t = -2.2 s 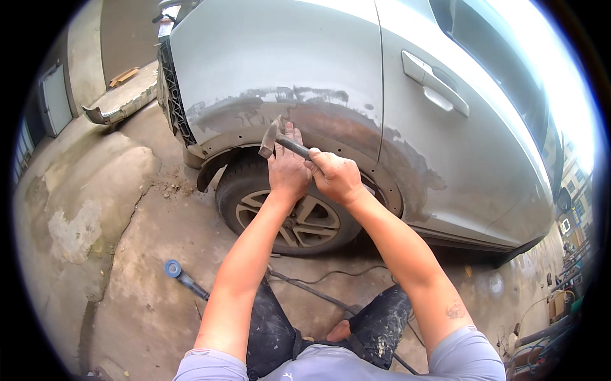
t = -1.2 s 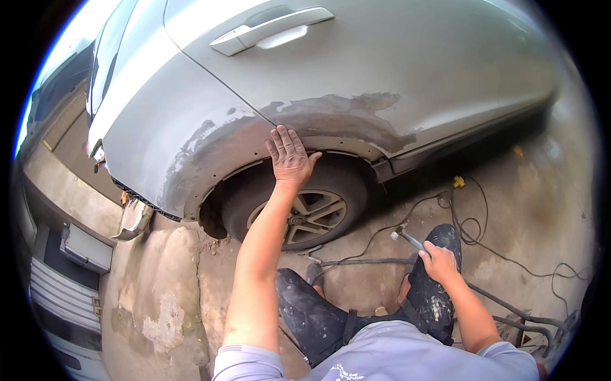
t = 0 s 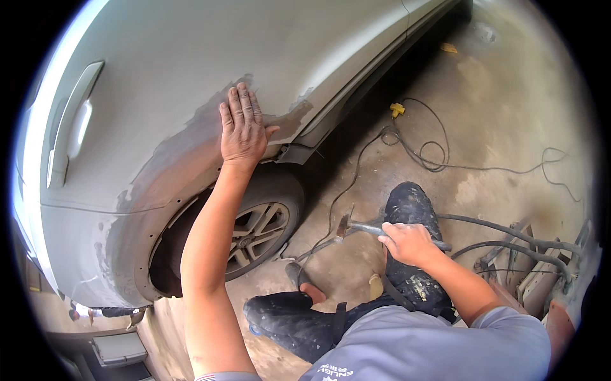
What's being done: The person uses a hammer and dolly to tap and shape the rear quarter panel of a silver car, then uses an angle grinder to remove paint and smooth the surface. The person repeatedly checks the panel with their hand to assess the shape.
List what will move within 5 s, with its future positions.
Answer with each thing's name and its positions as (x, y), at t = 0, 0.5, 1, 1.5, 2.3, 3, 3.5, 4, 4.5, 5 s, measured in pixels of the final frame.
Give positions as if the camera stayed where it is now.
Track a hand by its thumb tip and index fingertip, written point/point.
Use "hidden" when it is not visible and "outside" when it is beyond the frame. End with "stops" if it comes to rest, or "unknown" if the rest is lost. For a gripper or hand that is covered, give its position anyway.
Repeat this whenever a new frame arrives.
metal body hammer: (370, 229) (372, 216) (355, 243) (351, 223) (474, 234) (467, 299) (461, 327) (466, 330) stops
left hand: (276, 125)/(249, 92) (281, 131)/(266, 88) (207, 172)/(173, 132) (209, 181)/(177, 148) (215, 171)/(190, 144) (251, 247)/(237, 235) (250, 261)/(248, 264) (246, 268)/(239, 268) (250, 281)/(239, 283) (250, 281)/(237, 283)
right hand: (382, 239)/(387, 230) (380, 236)/(385, 227) (373, 239)/(380, 232) (371, 222)/(376, 218) (454, 232)/(460, 223) (445, 328)/(445, 329) (444, 332)/(442, 336) (450, 320)/(451, 320) (462, 298)/(461, 300) (457, 301)/(459, 300)

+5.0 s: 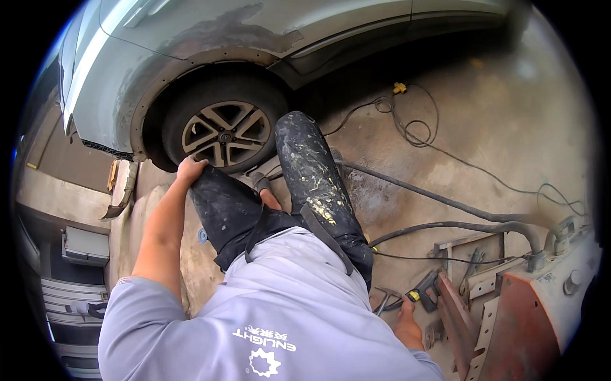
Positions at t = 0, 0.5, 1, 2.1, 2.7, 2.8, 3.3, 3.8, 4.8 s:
black spot welder gun with yellow label: (424, 289) (432, 279) (419, 276) (340, 189) (335, 183) (331, 186) (312, 180) (296, 178) (251, 189)
long metal slide hammer rod: hidden hidden hidden (267, 279) (267, 279) (267, 279) (272, 280) (274, 267) hidden
left hand: (207, 161)/(197, 163) (211, 163)/(201, 163) (210, 165)/(203, 168) (273, 279)/(275, 285) (255, 232)/(255, 236) (254, 236)/(255, 242) (278, 278)/(277, 286) (283, 265)/(283, 273) (230, 244)/(232, 247)
right hand: (402, 294)/(405, 295) (412, 283)/(411, 286) (402, 296)/(404, 298) (346, 210)/(369, 187) (334, 197)/(348, 178) (333, 199)/(348, 179) (329, 197)/(338, 182) (321, 194)/(331, 181) (289, 218)/(299, 199)

